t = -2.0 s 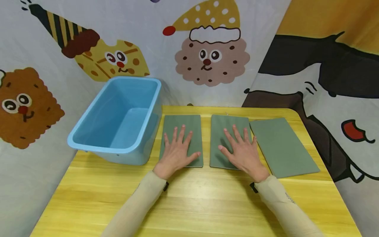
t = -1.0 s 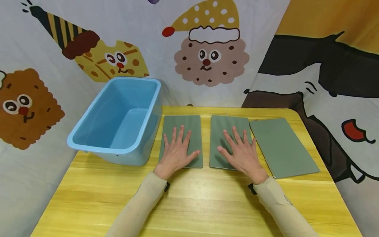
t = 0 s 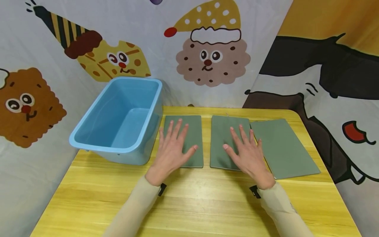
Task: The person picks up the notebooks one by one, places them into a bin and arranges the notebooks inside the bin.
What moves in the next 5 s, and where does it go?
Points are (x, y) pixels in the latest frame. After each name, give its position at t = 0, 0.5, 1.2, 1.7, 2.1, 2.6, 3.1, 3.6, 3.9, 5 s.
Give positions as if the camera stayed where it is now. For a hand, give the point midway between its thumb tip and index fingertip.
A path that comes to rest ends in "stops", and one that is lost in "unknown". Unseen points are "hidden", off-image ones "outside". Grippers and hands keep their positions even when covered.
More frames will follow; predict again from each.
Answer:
green notebook: (284, 147) (284, 147) (284, 147) (284, 147) (284, 147) (281, 147) (284, 151) (288, 153) (291, 152) (258, 134)
left hand: (193, 135) (181, 130) (137, 121) (96, 120) (93, 123) (93, 124) (90, 124) (86, 123) (90, 125) unknown
right hand: (230, 137) (240, 135) (259, 136) (278, 138) (296, 140) (296, 144) (299, 145) (306, 144) (311, 143) (282, 127)

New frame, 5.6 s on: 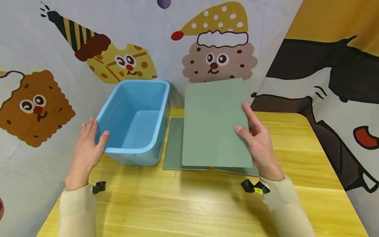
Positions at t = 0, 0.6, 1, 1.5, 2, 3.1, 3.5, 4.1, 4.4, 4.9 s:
green notebook: (216, 124) (173, 108) (150, 108) (134, 114) (129, 114) (141, 130) stops
right hand: (242, 116) (197, 98) (171, 97) (152, 99) (143, 100) (147, 105) (188, 120) (236, 137) (248, 140) (251, 144)

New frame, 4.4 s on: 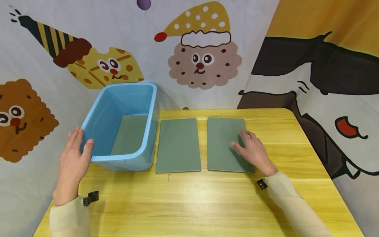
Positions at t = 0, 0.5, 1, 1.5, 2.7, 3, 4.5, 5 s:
green notebook: (229, 145) (229, 145) (228, 145) (227, 144) (229, 137) (230, 135) (177, 119) (150, 108)
right hand: (238, 137) (241, 141) (241, 139) (244, 134) (250, 126) (252, 124) (209, 105) (185, 96)

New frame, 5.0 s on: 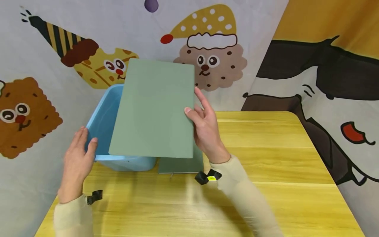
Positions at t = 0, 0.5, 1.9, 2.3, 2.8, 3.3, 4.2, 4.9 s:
green notebook: (156, 108) (139, 108) (117, 120) (133, 133) stops
green notebook with ribbon bookmark: (181, 165) (181, 165) (181, 165) (181, 165) (181, 165) (177, 145) (193, 146) (196, 146)
right hand: (191, 98) (173, 97) (139, 104) (155, 110) (184, 140) (192, 164) (212, 164) (209, 146)

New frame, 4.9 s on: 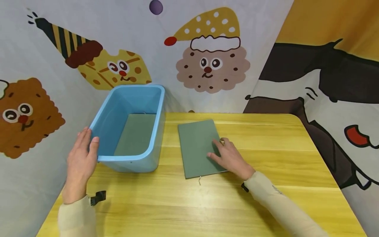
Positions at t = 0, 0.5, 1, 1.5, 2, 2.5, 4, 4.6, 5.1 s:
green notebook with ribbon bookmark: (201, 148) (201, 147) (203, 147) (203, 148) (202, 149) (202, 149) (213, 146) (212, 139) (204, 132)
right hand: (212, 148) (212, 148) (211, 146) (212, 144) (212, 142) (214, 138) (226, 134) (228, 129) (226, 123)

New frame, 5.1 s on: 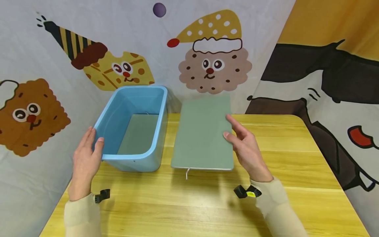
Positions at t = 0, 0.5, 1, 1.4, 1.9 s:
green notebook with ribbon bookmark: (204, 133) (190, 129) (172, 123) (157, 121) (142, 118)
right hand: (227, 124) (216, 119) (197, 112) (180, 109) (163, 107)

